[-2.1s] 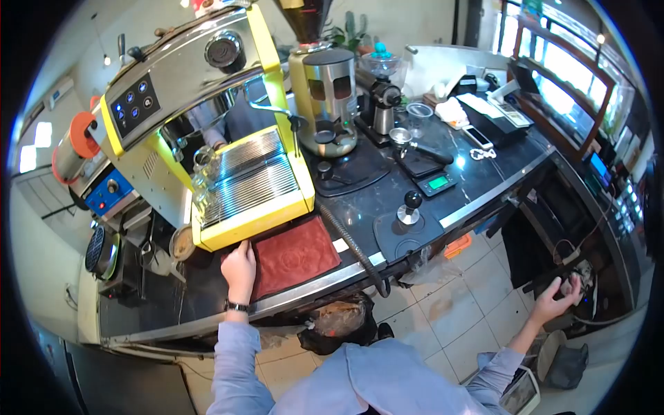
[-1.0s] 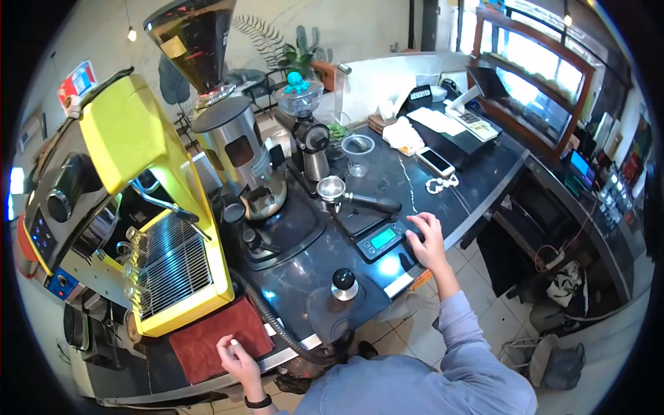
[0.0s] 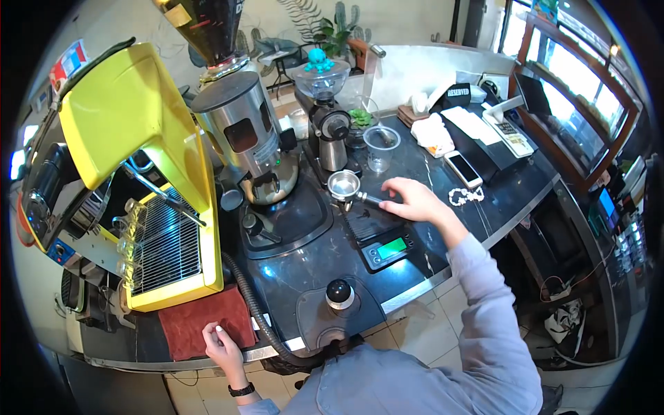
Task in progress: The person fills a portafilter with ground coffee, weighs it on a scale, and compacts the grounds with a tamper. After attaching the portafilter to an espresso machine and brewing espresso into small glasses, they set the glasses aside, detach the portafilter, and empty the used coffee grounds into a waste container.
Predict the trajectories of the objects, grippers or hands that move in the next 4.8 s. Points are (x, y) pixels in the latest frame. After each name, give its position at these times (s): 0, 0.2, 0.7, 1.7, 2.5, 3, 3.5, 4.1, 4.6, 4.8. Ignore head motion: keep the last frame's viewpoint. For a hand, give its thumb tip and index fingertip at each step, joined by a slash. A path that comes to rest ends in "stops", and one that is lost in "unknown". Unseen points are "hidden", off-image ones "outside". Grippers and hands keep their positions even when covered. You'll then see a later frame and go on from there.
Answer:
steel portafilter with black handle: (363, 195) (362, 196) (310, 194) (267, 204) (363, 196) (363, 196) (364, 196) (286, 206) (264, 203) (263, 204)
left hand: (216, 327)/(216, 325) (214, 328)/(216, 326) (216, 328)/(217, 326) (286, 232)/(284, 227) (298, 296)/(289, 262) (283, 311)/(275, 285) (279, 312)/(272, 286) (310, 260)/(293, 237) (283, 227)/(266, 212) (280, 229)/(267, 215)
right hand: (384, 206)/(387, 191) (370, 208)/(385, 203) (319, 211)/(334, 212) (296, 152)/(294, 162) (374, 213)/(381, 205) (406, 185)/(404, 165) (368, 212)/(369, 199) (285, 221)/(311, 223) (286, 138)/(288, 137) (290, 141)/(294, 145)

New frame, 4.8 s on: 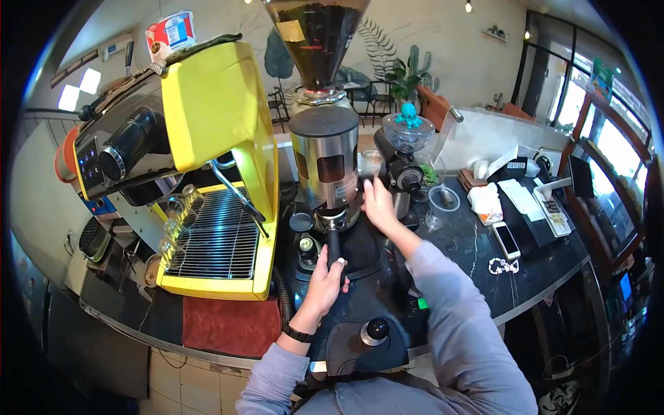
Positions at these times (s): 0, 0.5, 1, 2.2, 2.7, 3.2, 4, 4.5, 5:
steel portafilter with black handle: (333, 234) (332, 232) (332, 232) (335, 231) (334, 235) (335, 239) (346, 263) (358, 256) (412, 241)
left hand: (342, 261)/(330, 244) (339, 264)/(332, 246) (337, 266)/(332, 248) (342, 263)/(334, 245) (344, 267)/(328, 246) (346, 270)/(330, 249) (352, 311)/(338, 282) (374, 298)/(350, 271) (359, 320)/(346, 284)
right hand: (366, 182)/(367, 185) (364, 182)/(363, 187) (359, 181)/(361, 181) (333, 235)/(346, 253) (329, 245)/(345, 255) (329, 245)/(345, 254) (359, 229)/(349, 220) (349, 274)/(376, 279) (411, 255)/(430, 251)

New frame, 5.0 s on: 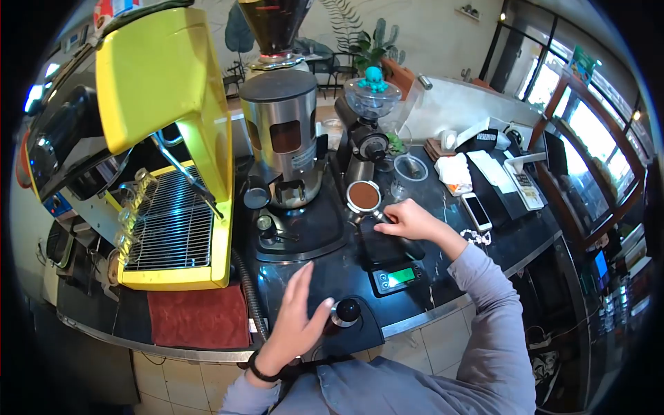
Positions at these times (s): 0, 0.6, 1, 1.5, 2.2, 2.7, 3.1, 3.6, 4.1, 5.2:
black coffee brush with scoop end: hidden hidden hidden hidden hidden (61, 83) (61, 83) (61, 83) (60, 82) (395, 89)
small black round-topped cylinder: (266, 225) (266, 225) (266, 225) (266, 225) (266, 225) (266, 225) (261, 227) (255, 229) (250, 253) (256, 258)
left hand: (328, 304)/(309, 265) (339, 310)/(329, 276) (359, 312)/(357, 294) (361, 311)/(358, 300) (257, 248)/(256, 240) unknown
right hand: (378, 229)/(399, 224) (388, 236)/(399, 226) (482, 262)/(478, 255) (459, 273)/(457, 288) (452, 271)/(452, 277) (367, 294)/(361, 280) (276, 239)/(258, 220) (251, 241)/(262, 234) (241, 258)/(255, 236) (452, 154)/(398, 166)

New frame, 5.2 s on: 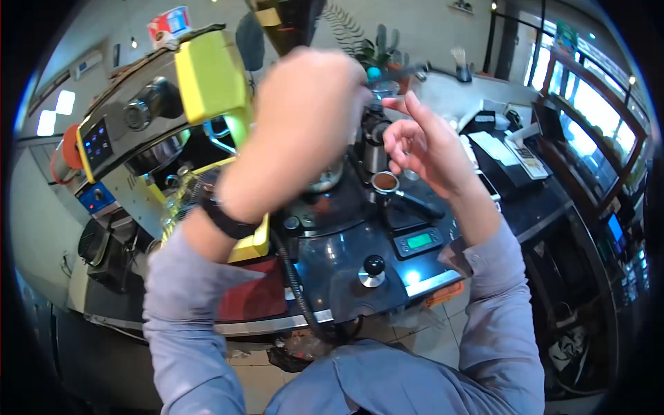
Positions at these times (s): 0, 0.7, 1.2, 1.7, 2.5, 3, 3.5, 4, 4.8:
black coffee brush with scoop end: (384, 76) (434, 185) (442, 174) (401, 119) (430, 163) (428, 177) (435, 162) (339, 70) (414, 265)
round black grinder doser lid: hidden (309, 83) (300, 74) (204, 197) (139, 352) (155, 331) (152, 336) (164, 344) (351, 269)
left hand: (360, 94)/(348, 83) (331, 90)/(320, 84) (322, 69)/(306, 82) (250, 241)/(178, 142) (176, 382)/(121, 339) (189, 354)/(137, 313) (182, 356)/(136, 318) (189, 361)/(142, 320) (364, 297)/(332, 243)
right hand: (409, 94)/(386, 112) (419, 181)/(418, 176) (431, 165)/(428, 162) (389, 100)/(390, 114) (418, 157)/(418, 159) (411, 171)/(413, 173) (438, 150)/(434, 156) (322, 78)/(325, 66) (403, 260)/(406, 247)

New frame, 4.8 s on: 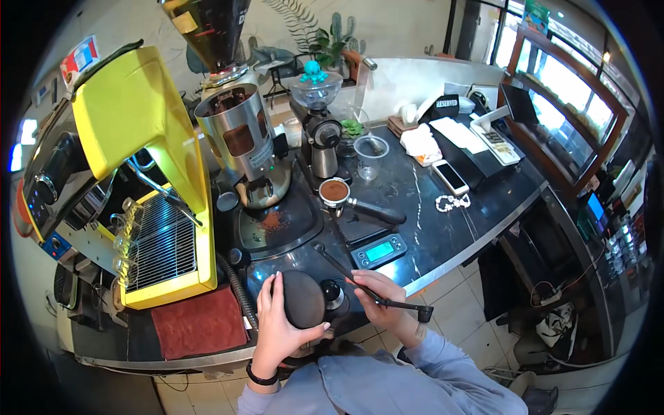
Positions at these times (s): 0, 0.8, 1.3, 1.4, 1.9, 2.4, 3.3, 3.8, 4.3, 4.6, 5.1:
black coffee brush with scoop end: (370, 292) (269, 278) (265, 270) (260, 275) (268, 274) (257, 273) stops
round black grinder doser lid: (302, 299) (221, 350) (224, 351) (223, 351) (220, 350) (233, 334) (226, 97) stops
left hand: (320, 327)/(277, 274) (249, 372)/(198, 330) (254, 373)/(201, 331) unknown
right hand: (357, 288)/(357, 275) (259, 279)/(271, 280) (251, 270)/(265, 269) (248, 272)/(260, 269) (270, 269)/(266, 266) (415, 241)/(412, 233) (467, 220)/(472, 212) (468, 202)/(476, 193) (467, 201)/(473, 194) (468, 200)/(469, 199) (455, 210)/(460, 210)

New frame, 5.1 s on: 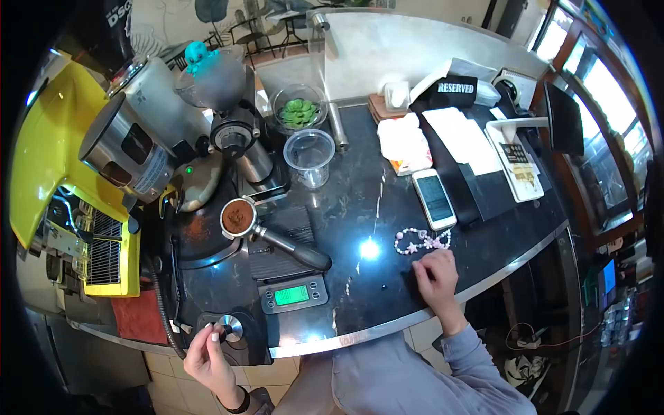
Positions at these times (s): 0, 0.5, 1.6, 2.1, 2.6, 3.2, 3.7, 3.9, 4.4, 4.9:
steel portafilter with black handle: (262, 232) (262, 231) (269, 250) (268, 387) (236, 382) stops
left hand: (207, 335)/(207, 324) (173, 339)/(177, 329) (162, 380)/(183, 381) outside/(252, 403) outside/(238, 394) (248, 413)/(231, 391) stops
right hand: (414, 264)/(421, 267) (290, 250)/(297, 229) (265, 270)/(289, 260) (261, 400)/(281, 397) (226, 393)/(244, 394) (222, 390)/(221, 365) (222, 384)/(218, 356) (218, 379)/(210, 354) (207, 373)/(202, 358) (228, 385)/(220, 360)

